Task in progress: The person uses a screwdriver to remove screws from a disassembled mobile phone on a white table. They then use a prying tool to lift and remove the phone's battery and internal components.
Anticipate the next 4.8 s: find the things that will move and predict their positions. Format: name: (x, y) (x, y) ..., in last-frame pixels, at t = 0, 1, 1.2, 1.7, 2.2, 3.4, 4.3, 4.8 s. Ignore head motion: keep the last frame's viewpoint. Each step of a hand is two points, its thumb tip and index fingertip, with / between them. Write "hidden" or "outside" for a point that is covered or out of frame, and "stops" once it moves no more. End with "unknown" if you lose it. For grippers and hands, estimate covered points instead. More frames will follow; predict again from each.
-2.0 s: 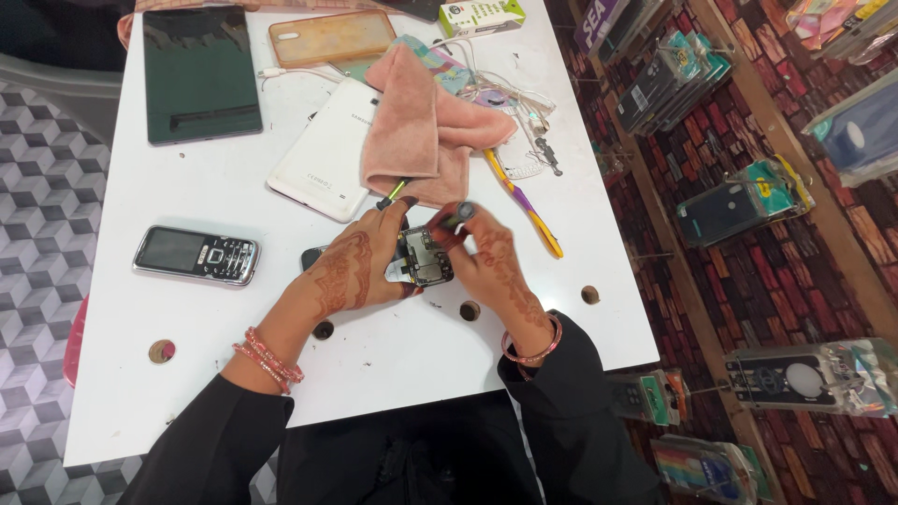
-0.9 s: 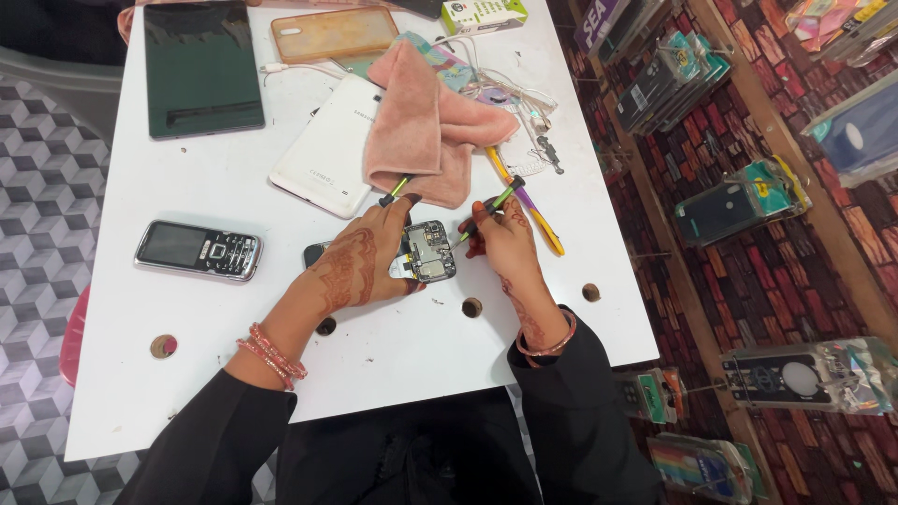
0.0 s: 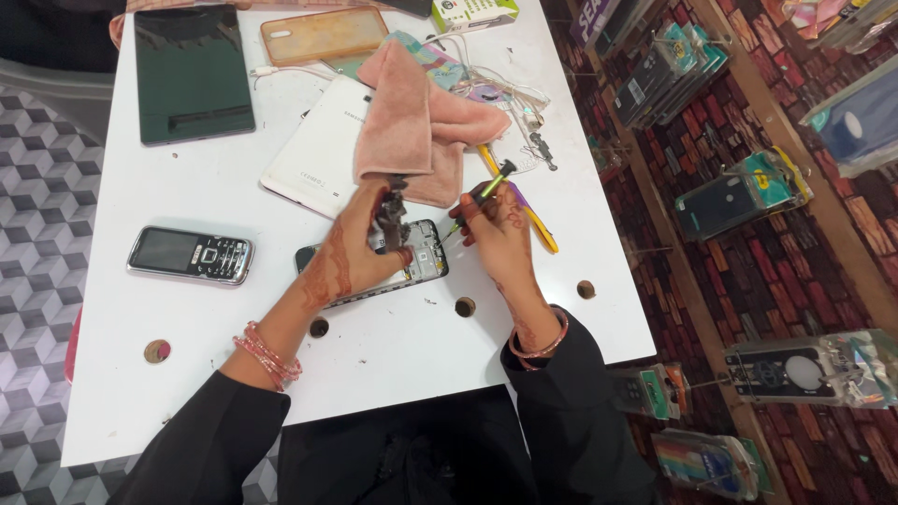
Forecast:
green and black screwdriver: (483, 195) (446, 218) (452, 219) (449, 225) (452, 250) (461, 258) (479, 249) (480, 249)
phone circuit board: (391, 222) (393, 260) (393, 259) (392, 259) (386, 257) (390, 257) (387, 256) (377, 252)
left hand: (414, 254)/(399, 189) (411, 304)/(408, 233) (410, 307)/(407, 240) (412, 306)/(407, 242) (406, 305)/(390, 231) (407, 305)/(393, 235) (408, 306)/(404, 239) (381, 303)/(393, 223)
right hand: (463, 195)/(471, 196) (431, 235)/(436, 224) (435, 236)/(438, 224) (433, 240)/(435, 230) (429, 247)/(428, 235) (436, 260)/(430, 244) (449, 250)/(445, 248) (451, 250)/(447, 248)

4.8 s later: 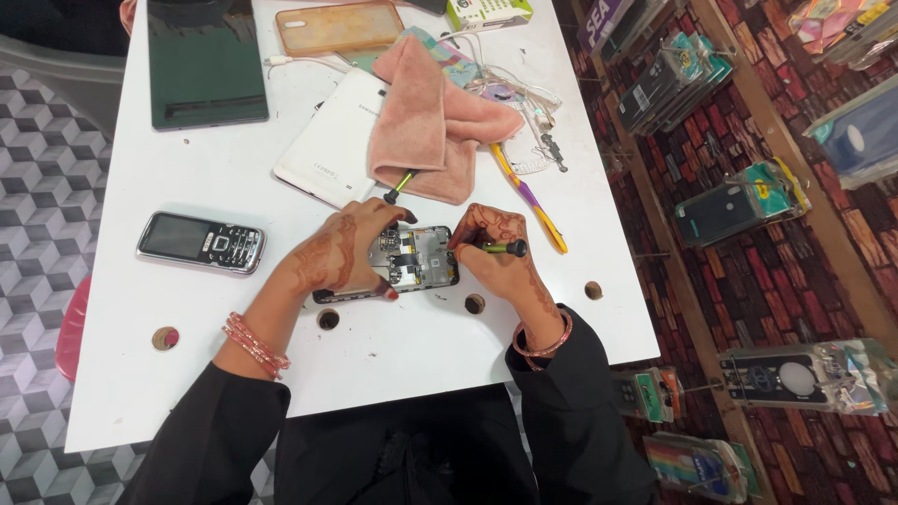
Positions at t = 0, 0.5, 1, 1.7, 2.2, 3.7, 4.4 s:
green and black screwdriver: (492, 248) (508, 219) (509, 223) (483, 221) (489, 223) (454, 254) (446, 274)
phone circuit board: (389, 248) (390, 225) (437, 212) (442, 233) (445, 237) (466, 208) (466, 208)
flat silver phone battery: (376, 278) (376, 278) (376, 278) (376, 278) (376, 278) (376, 278) (371, 257)
left hand: (391, 299)/(405, 220) (400, 220)/(399, 182) (417, 256)/(403, 208) (409, 239)/(417, 214) (413, 285)/(410, 269) (390, 198)/(401, 203) (398, 203)/(393, 184)
right hand: (463, 248)/(460, 247) (488, 192)/(479, 174) (461, 219)/(482, 191) (456, 248)/(462, 198) (456, 228)/(465, 204) (413, 275)/(419, 222) (423, 284)/(414, 265)

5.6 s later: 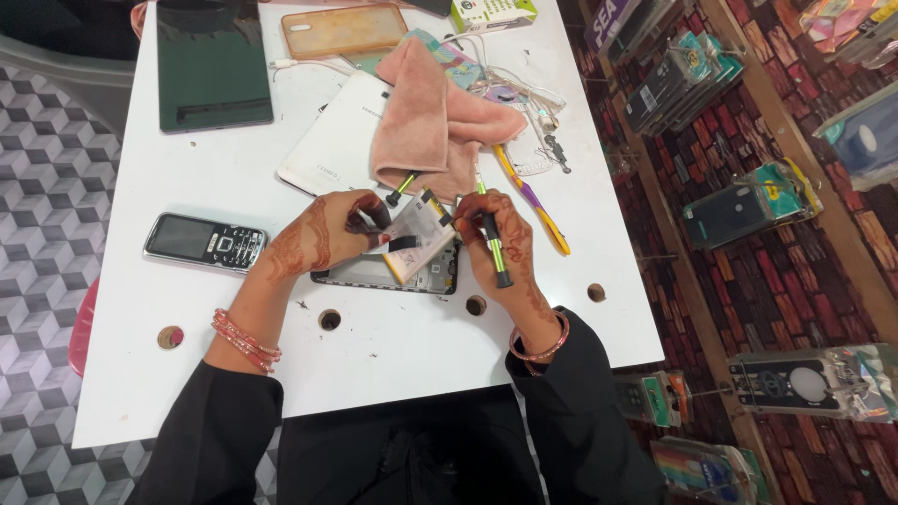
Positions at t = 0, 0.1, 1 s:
green and black screwdriver: (492, 243) (503, 239) (541, 220)
flat silver phone battery: (417, 236) (425, 233) (462, 226)
left hand: (386, 241)/(381, 220) (384, 237)/(379, 223) (402, 259)/(398, 221)
right hand: (462, 222)/(468, 213) (469, 217)/(482, 210) (491, 199)/(526, 181)

